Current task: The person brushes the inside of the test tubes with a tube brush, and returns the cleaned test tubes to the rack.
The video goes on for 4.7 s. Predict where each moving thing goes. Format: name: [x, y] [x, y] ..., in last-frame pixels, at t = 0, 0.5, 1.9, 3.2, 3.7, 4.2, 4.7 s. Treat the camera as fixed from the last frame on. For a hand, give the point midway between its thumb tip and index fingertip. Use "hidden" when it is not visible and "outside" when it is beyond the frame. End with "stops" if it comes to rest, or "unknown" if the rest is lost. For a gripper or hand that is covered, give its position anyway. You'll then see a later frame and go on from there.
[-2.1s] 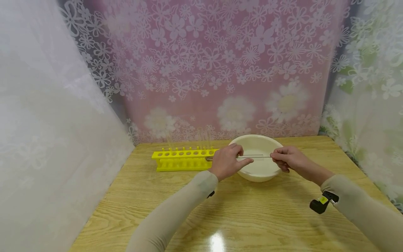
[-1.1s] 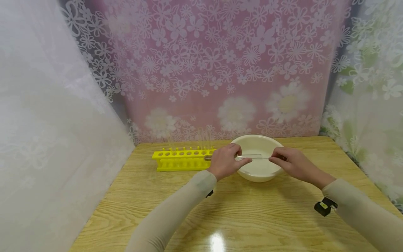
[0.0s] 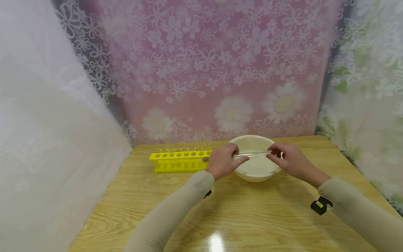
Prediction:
wire-handled tube brush: [241, 155] [241, 155] [240, 158] [241, 159] [242, 158] [244, 158] [264, 154]
right hand: [270, 155] [271, 154] [272, 158] [273, 159] [276, 156] [280, 156] [298, 151]

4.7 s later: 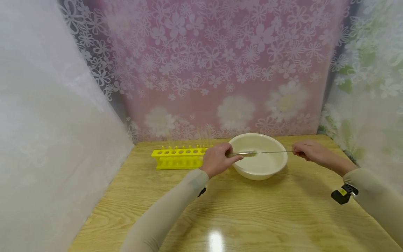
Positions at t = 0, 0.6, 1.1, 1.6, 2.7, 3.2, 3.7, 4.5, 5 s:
clear glass test tube: [226, 155] [220, 156] [220, 155] [225, 154] [230, 155] [228, 156] [228, 156] [214, 154] [218, 155]
wire-handled tube brush: [266, 152] [281, 150] [280, 149] [271, 150] [239, 154] [237, 155] [238, 156] [274, 149] [279, 148]
left hand: [241, 157] [236, 158] [237, 156] [242, 156] [246, 156] [244, 158] [243, 158] [231, 157] [235, 157]
right hand: [300, 150] [316, 148] [309, 149] [299, 147] [265, 153] [266, 155] [268, 156] [304, 147] [307, 146]

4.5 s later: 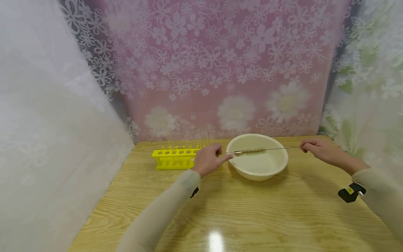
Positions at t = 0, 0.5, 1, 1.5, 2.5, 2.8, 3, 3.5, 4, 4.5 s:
clear glass test tube: [215, 155] [219, 155] [225, 156] [229, 156] stops
wire-handled tube brush: [275, 149] [279, 149] [270, 151] [248, 154] [239, 153] stops
left hand: [231, 157] [235, 157] [241, 157] stops
right hand: [304, 147] [308, 147] [298, 148] [278, 151] [269, 152] [270, 155] [271, 155] [272, 155] [271, 155] [270, 152]

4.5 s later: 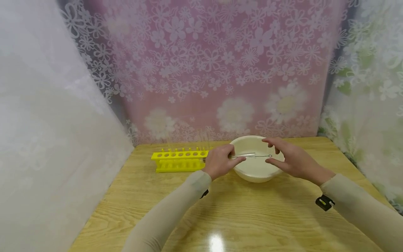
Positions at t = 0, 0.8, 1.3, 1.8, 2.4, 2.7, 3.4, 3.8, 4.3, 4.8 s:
clear glass test tube: [227, 157] [228, 156] [228, 157] [222, 157] [219, 157] [219, 157] [216, 158] [220, 157] [224, 154] [227, 151]
wire-handled tube brush: [237, 157] [238, 156] [244, 155] [255, 154] [267, 151] [273, 149] [293, 146] stops
left hand: [243, 159] [243, 159] [242, 159] [237, 159] [236, 159] [234, 158] [231, 159] [235, 159] [238, 158] [240, 157]
right hand: [269, 154] [270, 154] [275, 155] [285, 152] [295, 148] [302, 145] [330, 140] stops

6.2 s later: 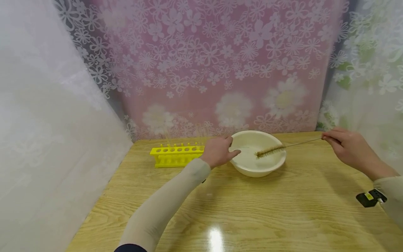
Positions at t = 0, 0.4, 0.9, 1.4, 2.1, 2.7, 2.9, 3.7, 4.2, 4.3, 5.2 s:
clear glass test tube: [224, 146] [216, 142] [193, 126] [181, 125] [185, 130] [188, 140] stops
wire-handled tube brush: [292, 146] [291, 145] [289, 145] [288, 143] [289, 144] [288, 143] [287, 144] [282, 147] [278, 150] [277, 150] [274, 152]
left hand: [238, 149] [234, 140] [204, 122] [192, 121] [195, 127] [198, 138] [198, 140] [199, 140] [195, 143] [193, 144] [172, 137]
right hand: [326, 137] [324, 137] [323, 136] [322, 135] [322, 135] [320, 135] [320, 135] [311, 138] [304, 142] [304, 143] [301, 145]

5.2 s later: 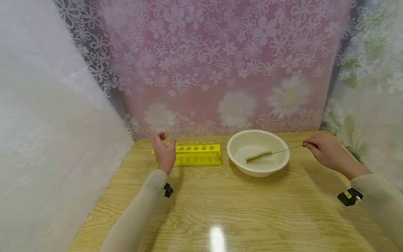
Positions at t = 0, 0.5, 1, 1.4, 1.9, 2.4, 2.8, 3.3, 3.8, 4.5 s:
wire-handled tube brush: [278, 152] [280, 147] [284, 143] [285, 143] [286, 144] [286, 144] [286, 144] [286, 144] [290, 143] [290, 136]
clear glass test tube: [170, 141] [170, 141] [170, 142] [170, 141] [168, 136] [171, 129] [188, 133] [208, 142] [215, 145] [219, 147]
left hand: [174, 136] [177, 136] [177, 136] [178, 135] [177, 130] [182, 123] [202, 129] [223, 139] [232, 144] [236, 147]
right hand: [306, 145] [310, 140] [315, 135] [317, 135] [317, 135] [317, 135] [317, 135] [318, 135] [323, 135] [325, 128]

